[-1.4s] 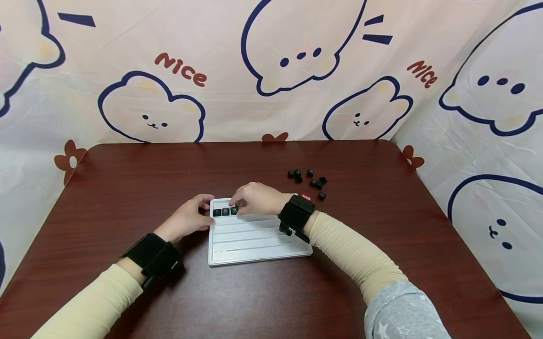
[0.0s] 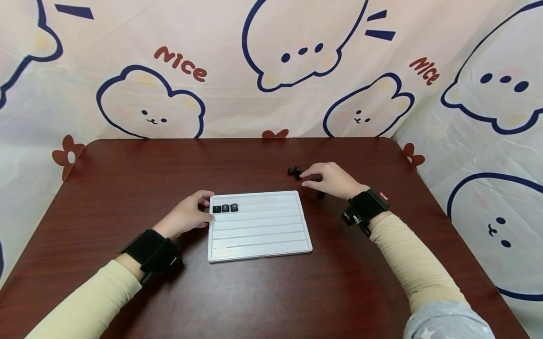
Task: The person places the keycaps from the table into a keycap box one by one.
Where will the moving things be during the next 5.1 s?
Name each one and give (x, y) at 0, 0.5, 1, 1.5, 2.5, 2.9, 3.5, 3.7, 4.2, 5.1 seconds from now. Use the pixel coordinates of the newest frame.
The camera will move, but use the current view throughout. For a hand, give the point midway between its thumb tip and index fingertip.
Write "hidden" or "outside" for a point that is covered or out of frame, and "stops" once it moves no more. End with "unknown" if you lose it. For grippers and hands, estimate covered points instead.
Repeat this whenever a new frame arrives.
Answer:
black keycap: (319, 183) (319, 183) (319, 181) (320, 180) (320, 182) (320, 181) (314, 184) (311, 184) (303, 189) (283, 190)
right hand: (311, 181) (326, 181) (327, 181) (326, 183) (329, 182) (328, 183) (320, 185) (318, 185) (310, 191) (291, 192)

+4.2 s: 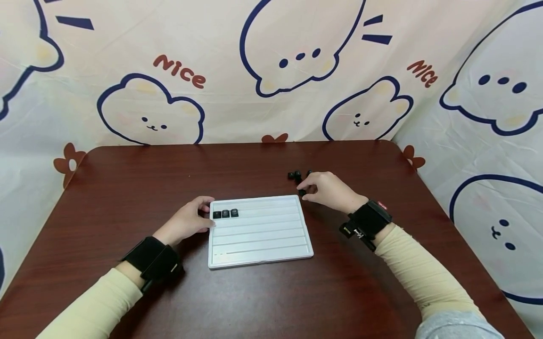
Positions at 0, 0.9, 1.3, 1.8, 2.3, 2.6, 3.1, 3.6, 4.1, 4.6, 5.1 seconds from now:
black keycap: (302, 193) (282, 194) (274, 197) (263, 202) (255, 206) (251, 208) (246, 211) stops
right hand: (309, 194) (290, 196) (282, 199) (271, 205) (262, 209) (259, 211) (254, 213) stops

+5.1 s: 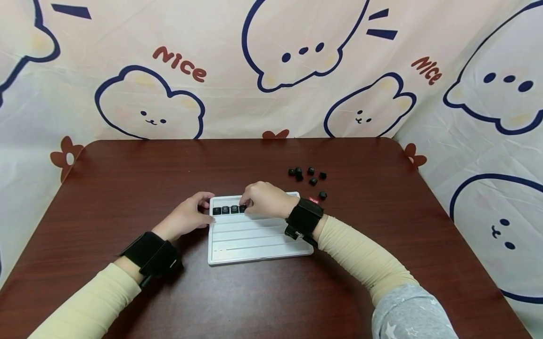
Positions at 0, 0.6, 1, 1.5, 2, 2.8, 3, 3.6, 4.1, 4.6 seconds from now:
right hand: (252, 209) (254, 208) (265, 200) (294, 187) (312, 181) (319, 182) (319, 183) (321, 185) (319, 185) (313, 186)

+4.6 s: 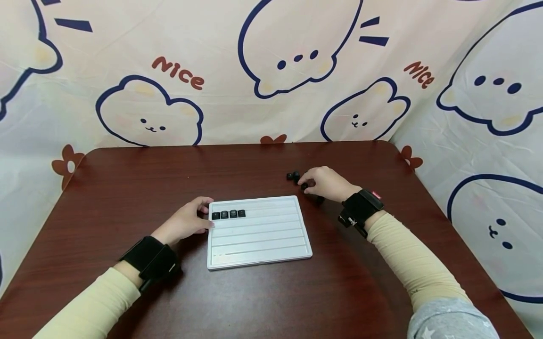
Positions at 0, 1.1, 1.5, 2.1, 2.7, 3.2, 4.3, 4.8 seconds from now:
black keycap: (305, 186) (290, 193) (286, 197) (281, 201) (272, 204) (265, 206) (252, 209) (251, 210)
right hand: (310, 189) (297, 197) (293, 201) (288, 205) (278, 208) (271, 210) (259, 213) (258, 214)

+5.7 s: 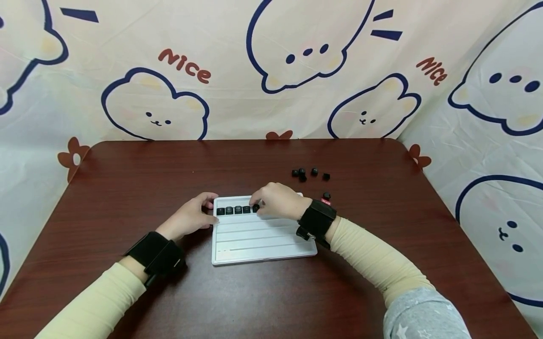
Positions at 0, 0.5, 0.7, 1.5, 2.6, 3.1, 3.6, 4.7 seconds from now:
right hand: (263, 210) (265, 209) (264, 209) (263, 209) (280, 193) (304, 177) (319, 173) (323, 173)

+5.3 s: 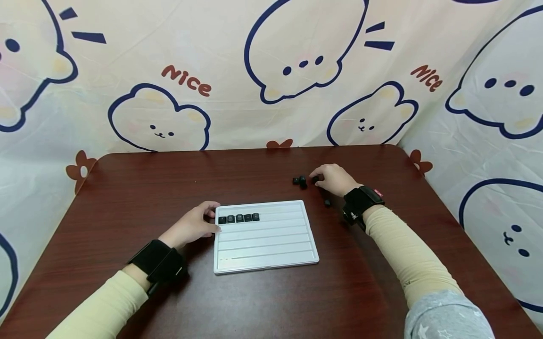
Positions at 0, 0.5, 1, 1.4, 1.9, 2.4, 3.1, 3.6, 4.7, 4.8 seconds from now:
black keycap: (315, 179) (312, 181) (308, 186) (307, 190) (305, 195) (302, 198) (295, 205) (288, 207) (275, 211) (273, 212)
right hand: (322, 181) (319, 182) (316, 187) (315, 192) (312, 196) (308, 200) (302, 208) (296, 211) (282, 215) (281, 216)

